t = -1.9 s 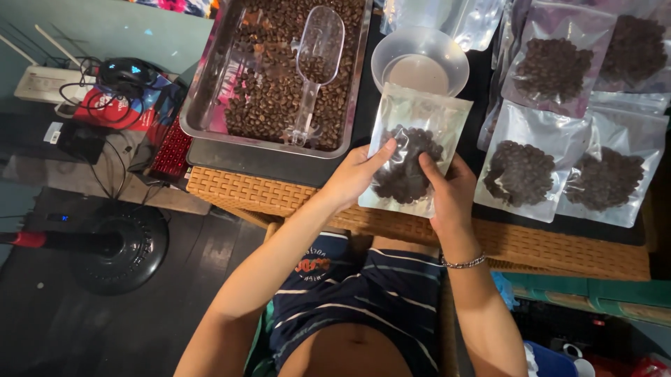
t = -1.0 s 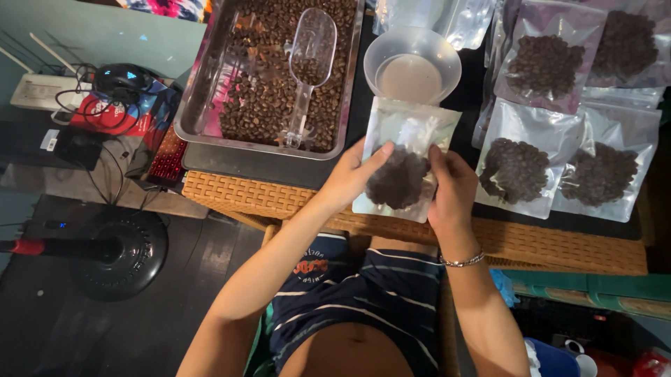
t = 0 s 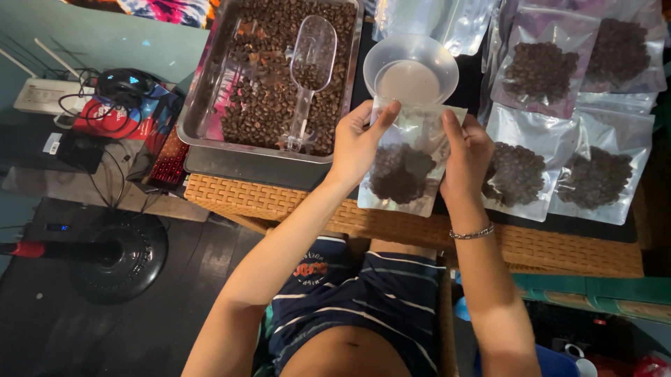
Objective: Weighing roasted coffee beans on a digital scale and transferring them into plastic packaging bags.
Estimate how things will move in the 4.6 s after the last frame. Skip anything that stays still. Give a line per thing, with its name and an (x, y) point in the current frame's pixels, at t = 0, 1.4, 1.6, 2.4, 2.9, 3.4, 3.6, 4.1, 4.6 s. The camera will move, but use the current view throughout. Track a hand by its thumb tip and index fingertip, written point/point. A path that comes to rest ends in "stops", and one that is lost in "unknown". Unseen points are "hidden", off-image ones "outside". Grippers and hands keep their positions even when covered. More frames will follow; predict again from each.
clear pouch of coffee beans: (408, 160) (406, 164) (406, 165) (425, 158) (570, 134) (523, 141) (518, 141) (566, 128) (627, 57)
left hand: (395, 104)/(398, 108) (409, 102)/(402, 108) (410, 100)/(405, 108) (382, 107)/(386, 102) (402, 123)/(405, 103) (413, 123)/(405, 99) (422, 124)/(412, 96) (527, 150)/(514, 135) (598, 83)/(588, 53)
right hand: (431, 98)/(441, 141) (435, 104)/(437, 110) (440, 106)/(449, 130) (439, 166)/(452, 158) (592, 153)/(612, 136) (549, 150)/(556, 145) (547, 147)/(553, 145) (584, 162)/(608, 152) (646, 84)/outside

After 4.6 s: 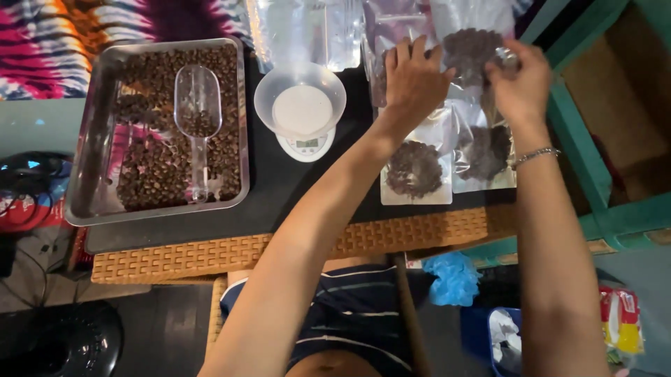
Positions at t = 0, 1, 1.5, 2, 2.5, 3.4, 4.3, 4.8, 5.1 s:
clear pouch of coffee beans: (474, 42) (463, 51) (463, 51) hidden hidden hidden hidden hidden hidden
clear plastic scoop: (198, 118) (198, 118) (198, 118) (198, 118) (188, 142) (191, 148) (203, 130) (215, 147) (212, 166)
loose roasted coffee beans: (168, 131) (168, 131) (168, 131) (168, 131) (156, 126) (174, 127) (158, 141) (164, 132) (174, 118)
left hand: (454, 70)/(438, 47) (420, 132)/(438, 122) (170, 138)/(161, 137) (139, 177)/(126, 166) (103, 168)/(103, 157) (142, 113)/(144, 99) (120, 71)/(167, 82) (169, 209)/(164, 160) (178, 168)/(180, 160)
right hand: (489, 63)/(503, 40) (467, 109)/(477, 85) (220, 176)/(199, 171) (178, 182)/(169, 182) (170, 147)/(153, 131) (160, 213)/(159, 201) (192, 188)/(184, 181) (216, 200)/(197, 178) (210, 216)/(191, 192)

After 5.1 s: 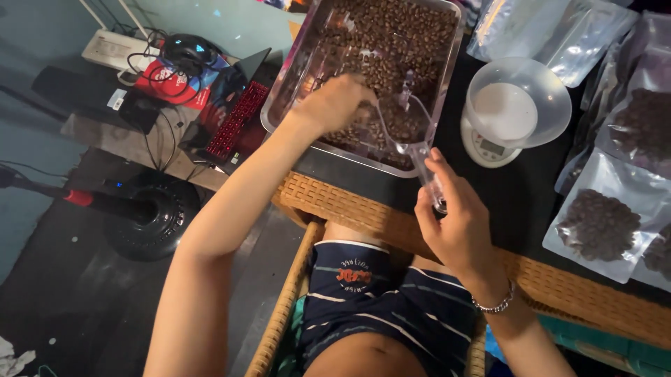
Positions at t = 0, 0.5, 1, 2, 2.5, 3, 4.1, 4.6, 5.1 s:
clear plastic scoop: (410, 133) (409, 133) (406, 148) (406, 102) (414, 115) (412, 118) (415, 119) (405, 120) (399, 123)
loose roasted coffee beans: (383, 68) (384, 75) (382, 78) (378, 91) (385, 83) (391, 71) (388, 103) (411, 73) (410, 62)
left hand: (368, 119)/(371, 111) (419, 78)/(424, 77) (372, 34)/(376, 15) (417, 62)/(409, 79) (381, 133)/(382, 66) (384, 106)/(373, 96) (459, 31)/(429, 57) (413, 98)/(374, 108) (380, 103)/(374, 96)
right hand: (423, 188)/(425, 160) (417, 195)/(425, 167) (429, 200)/(433, 171) (409, 156)/(420, 125) (423, 181)/(434, 156) (421, 181)/(431, 156) (421, 188)/(435, 159) (398, 199)/(430, 160) (465, 172)/(457, 158)

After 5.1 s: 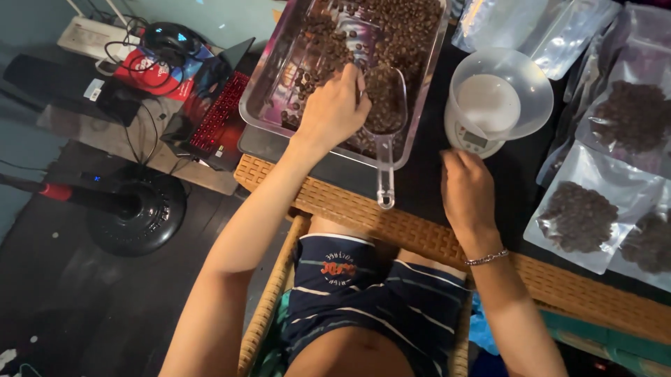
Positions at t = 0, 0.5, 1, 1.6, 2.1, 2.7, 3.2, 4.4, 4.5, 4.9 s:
clear plastic scoop: (384, 115) (383, 113) (418, 83) (572, 91) (612, 88) (584, 112) (582, 107) (583, 105) (577, 104) (572, 105)
loose roasted coffee beans: (393, 52) (393, 52) (393, 52) (379, 82) (384, 68) (377, 83) (379, 100) (373, 107) (375, 108) (367, 101)
left hand: (363, 94)/(357, 87) (361, 94)/(362, 82) (385, 65)/(389, 37) (339, 83)/(291, 57) (404, 109)/(386, 92) (383, 13)/outside (438, 61)/(425, 36) (428, 72)/(421, 74) (430, 77)/(430, 81) (363, 34)/(344, 10)
right hand: (448, 164)/(441, 151) (402, 120)/(405, 105) (400, 168)/(454, 117) (663, 167)/(642, 138) outside/(663, 162) (637, 167)/(626, 177) (638, 159)/(623, 173) outside/(649, 156) outside/(656, 138) outside/(643, 137)

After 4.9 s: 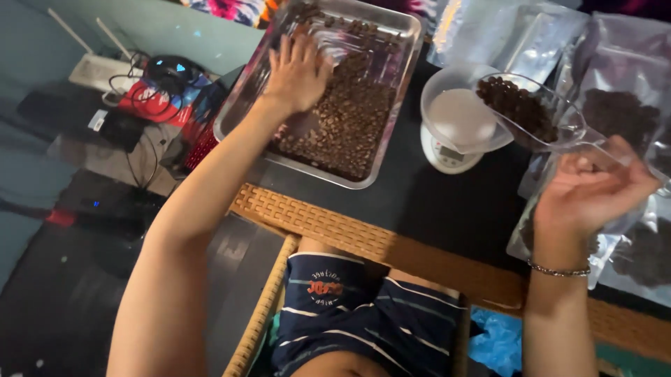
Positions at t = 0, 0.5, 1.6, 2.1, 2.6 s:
loose roasted coffee beans: (344, 120) (347, 128) (355, 117) (366, 131) (365, 138)
left hand: (330, 57)/(314, 36) (365, 90)/(361, 75) (316, 155)/(326, 134) (328, 170)/(334, 135) (332, 41)/(321, 27)
right hand: (645, 171)/(610, 144) (631, 164)/(603, 145) (635, 170)/(603, 145) (637, 171)/(605, 146) (626, 176)/(609, 155)

